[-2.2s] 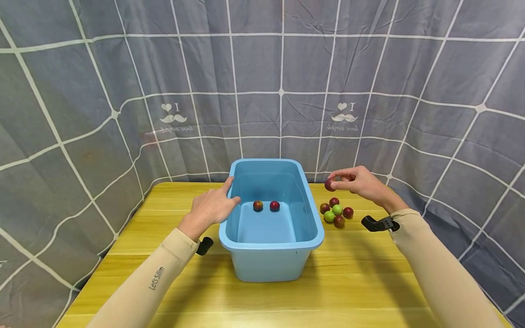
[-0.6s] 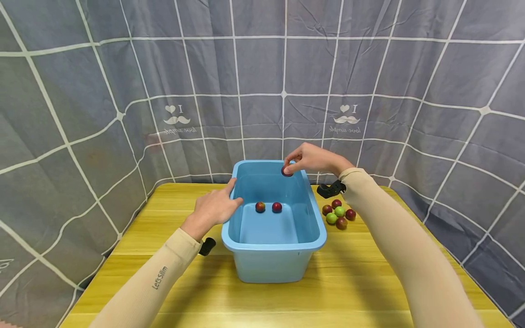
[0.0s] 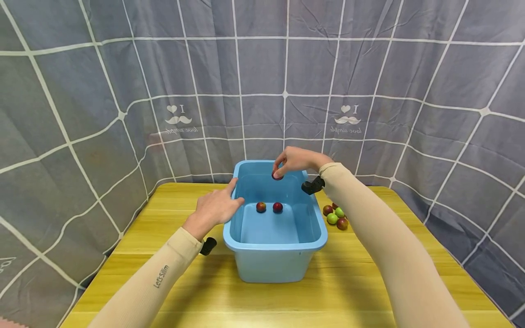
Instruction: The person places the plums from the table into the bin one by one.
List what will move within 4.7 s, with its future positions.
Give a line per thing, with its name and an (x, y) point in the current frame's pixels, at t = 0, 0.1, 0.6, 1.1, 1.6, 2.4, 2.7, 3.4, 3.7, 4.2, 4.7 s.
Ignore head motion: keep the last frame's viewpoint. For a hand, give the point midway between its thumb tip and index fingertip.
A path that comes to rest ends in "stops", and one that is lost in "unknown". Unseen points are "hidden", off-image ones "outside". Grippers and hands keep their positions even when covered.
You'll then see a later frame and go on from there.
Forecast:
dark red plum: (277, 174) (276, 175) (273, 181) (272, 187) (270, 212) stops
right hand: (271, 176) (270, 177) (267, 183) (265, 189) (264, 189) (282, 181) (295, 180) (325, 182) (333, 184) (342, 191) (348, 198)

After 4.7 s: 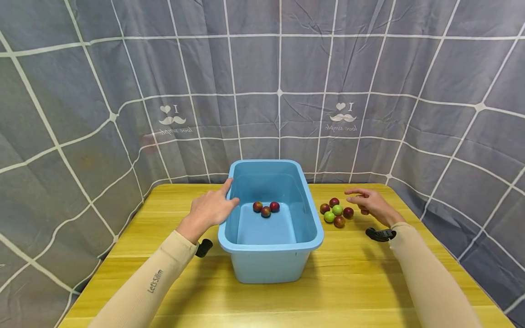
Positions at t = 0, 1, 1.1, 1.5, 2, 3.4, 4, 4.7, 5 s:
dark red plum: (348, 212) (348, 212) (348, 212) (347, 212) (347, 212) (348, 202) (342, 191) (332, 184) (325, 181)
right hand: (344, 196) (347, 208) (347, 209) (347, 210) (347, 210) (347, 201) (340, 191) (331, 183) (324, 181)

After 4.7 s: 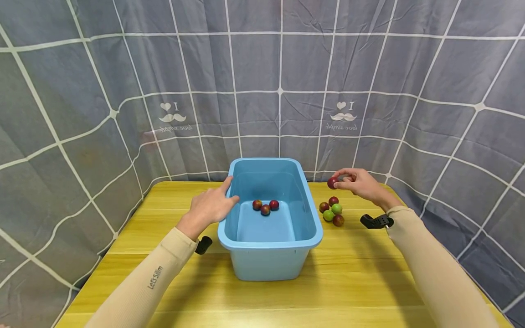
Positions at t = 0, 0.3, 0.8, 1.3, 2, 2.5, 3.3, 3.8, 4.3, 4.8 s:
dark red plum: (332, 183) (326, 179) (316, 175) (301, 173) (282, 176) (275, 182) (275, 191) (269, 219) stops
right hand: (331, 181) (324, 180) (313, 176) (297, 172) (278, 176) (272, 183) (272, 193) (270, 191) (276, 180) (294, 174)

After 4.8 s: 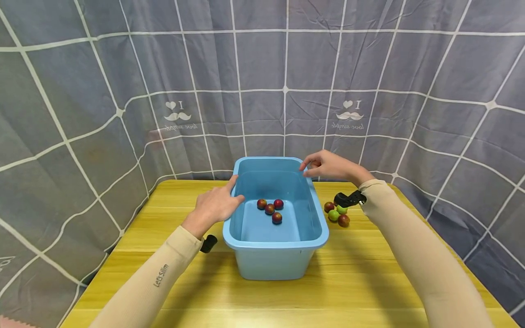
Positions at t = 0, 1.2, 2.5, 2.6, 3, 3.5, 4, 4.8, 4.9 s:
right hand: (300, 173) (331, 185) (344, 211) (344, 213) (342, 216) stops

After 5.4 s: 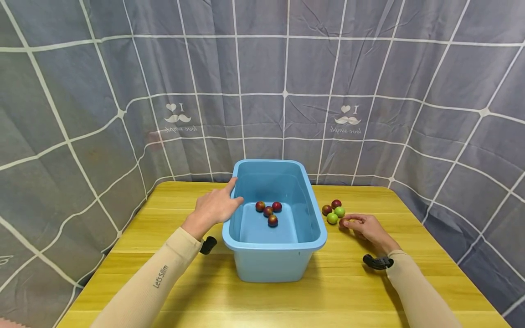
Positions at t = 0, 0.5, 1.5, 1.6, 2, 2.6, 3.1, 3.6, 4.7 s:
dark red plum: (345, 223) (346, 218) (341, 197) (340, 194) (334, 185) (317, 175) (303, 173) (290, 177) (282, 188)
right hand: (341, 221) (343, 216) (338, 196) (338, 194) (332, 185) (314, 176) (299, 174) (286, 179) (276, 191)

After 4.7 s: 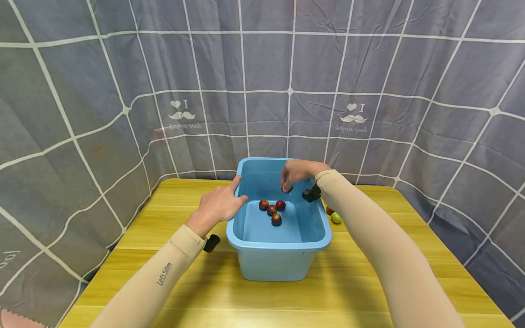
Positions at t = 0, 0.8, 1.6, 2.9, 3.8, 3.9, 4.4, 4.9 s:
dark red plum: (287, 188) (295, 218) stops
right hand: (281, 190) (279, 194) (293, 175) (332, 178) (343, 193) (343, 194) (342, 200) (341, 201)

